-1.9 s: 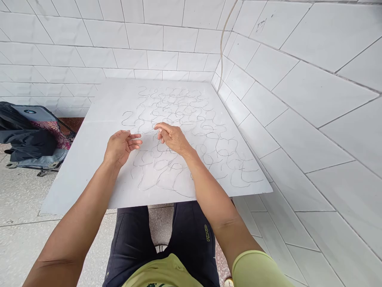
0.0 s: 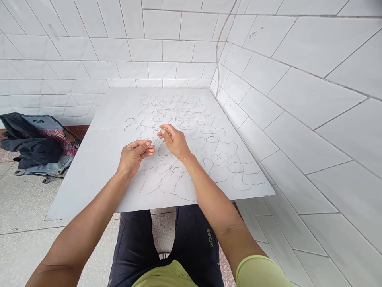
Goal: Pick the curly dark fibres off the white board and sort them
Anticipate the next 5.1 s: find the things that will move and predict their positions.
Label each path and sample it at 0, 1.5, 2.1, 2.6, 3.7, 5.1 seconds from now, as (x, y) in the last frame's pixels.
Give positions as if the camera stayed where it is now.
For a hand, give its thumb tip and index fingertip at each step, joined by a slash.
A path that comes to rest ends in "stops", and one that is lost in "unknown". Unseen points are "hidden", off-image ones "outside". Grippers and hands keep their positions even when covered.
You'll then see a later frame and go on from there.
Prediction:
curly dark fibre: (155, 141) (146, 140) (152, 141) (151, 143) (145, 145) (144, 144)
left hand: (151, 143)/(151, 143) (137, 138)/(138, 143) (148, 142)/(150, 143) (143, 139)/(143, 139) (136, 137)/(141, 139) (137, 137)/(140, 140)
right hand: (162, 131)/(158, 130) (158, 136)/(153, 138) (172, 121)/(162, 124) (151, 140)/(154, 147) (147, 150)/(151, 158) (150, 144)/(149, 149)

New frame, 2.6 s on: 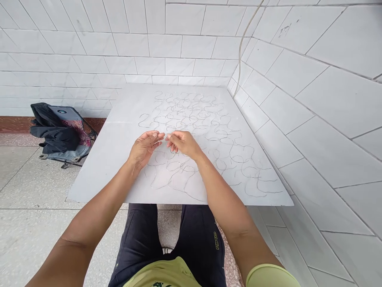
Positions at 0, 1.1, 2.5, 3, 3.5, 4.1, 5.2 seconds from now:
curly dark fibre: (165, 138) (157, 140) (157, 138) (157, 138) (151, 138) (156, 147) (147, 137)
left hand: (158, 134)/(158, 134) (151, 131)/(156, 133) (152, 131)/(154, 134) (154, 135)/(155, 135) (140, 126)/(146, 134) (155, 145)/(157, 148) (142, 135)/(142, 137)
right hand: (166, 135)/(167, 143) (160, 145)/(163, 153) (164, 139)/(162, 144) (164, 141)/(163, 146) (165, 139)/(165, 144) (163, 139)/(162, 144) (164, 136)/(162, 143)

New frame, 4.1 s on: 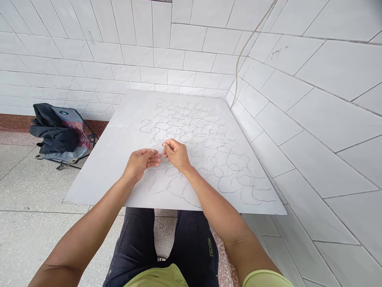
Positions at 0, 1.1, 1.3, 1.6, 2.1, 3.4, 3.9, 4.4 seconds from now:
curly dark fibre: (161, 151) (151, 142) (138, 125) (130, 110) (131, 103) (136, 100) stops
curly dark fibre: (145, 126) (145, 126) (145, 126) (145, 126) (145, 126) hidden (127, 140) (138, 132)
left hand: (157, 150)/(158, 153) (145, 140)/(144, 141) (134, 122)/(133, 121) (131, 109)/(128, 112) (128, 104)/(127, 107) unknown

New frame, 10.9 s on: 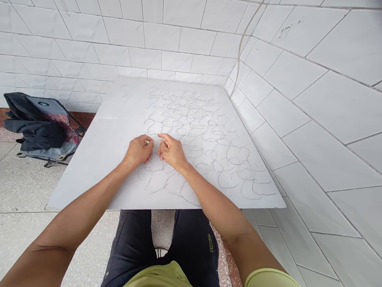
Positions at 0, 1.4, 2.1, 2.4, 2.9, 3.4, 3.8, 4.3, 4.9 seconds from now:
curly dark fibre: (156, 139) (162, 140) (161, 142) (162, 142) (162, 140) (164, 141) (158, 137) stops
left hand: (155, 146)/(155, 146) (159, 143)/(159, 143) (161, 143)/(162, 145) (162, 144)/(162, 145) (162, 144)/(163, 139) (160, 141)/(162, 144) (155, 138)/(159, 142) (156, 141)/(160, 146) (156, 137)/(158, 139)
right hand: (161, 143)/(155, 136) (165, 133)/(163, 137) (167, 139)/(163, 142) (166, 139)/(163, 143) (166, 135)/(164, 139) (169, 128)/(168, 131) (165, 129)/(162, 134) (164, 129)/(161, 138) (163, 130)/(161, 140)

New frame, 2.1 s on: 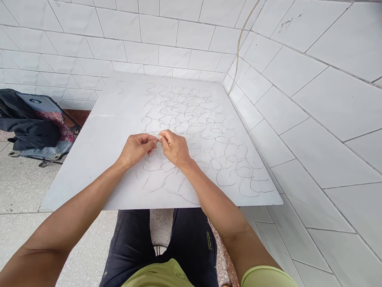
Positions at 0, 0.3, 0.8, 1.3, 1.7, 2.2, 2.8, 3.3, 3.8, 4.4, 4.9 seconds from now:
left hand: (158, 141)/(159, 143) (159, 143)/(160, 144) (159, 142)/(160, 137) (158, 139)/(160, 142) (153, 137)/(156, 141) (153, 140)/(158, 145) (153, 135)/(155, 137) (166, 151)/(161, 139) (159, 141)/(153, 150) (159, 142)/(153, 153) (154, 140)/(147, 150)
right hand: (164, 137)/(161, 141) (164, 137)/(161, 142) (164, 133)/(161, 137) (166, 126)/(166, 129) (163, 127)/(159, 132) (161, 127)/(158, 136) (160, 129)/(158, 138) (167, 124)/(164, 133) (161, 131)/(163, 133) (160, 132)/(160, 134) (166, 129)/(164, 123)

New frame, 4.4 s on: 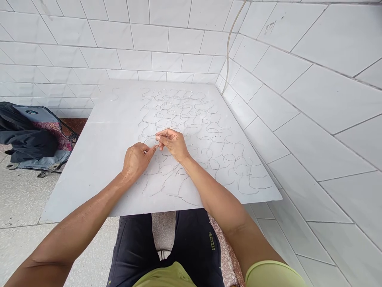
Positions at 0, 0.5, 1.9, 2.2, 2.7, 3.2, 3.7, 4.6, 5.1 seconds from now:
curly dark fibre: (156, 143) (155, 141) (155, 139) (154, 136) (154, 137) (157, 133) (159, 139) (159, 134) (161, 135)
left hand: (157, 147)/(151, 158) (151, 145)/(145, 154) (150, 140)/(153, 142) (148, 137)/(151, 140) (151, 140)/(152, 145) (142, 128)/(160, 140) (160, 145)/(159, 150) (151, 133)/(162, 145) (155, 140)/(162, 150)
right hand: (157, 137)/(157, 138) (162, 133)/(160, 127) (161, 136)/(155, 135) (158, 138)/(153, 137) (161, 135)/(155, 136) (164, 133)/(157, 131) (166, 135)/(158, 131) (166, 134)/(158, 131) (170, 134)/(161, 131)

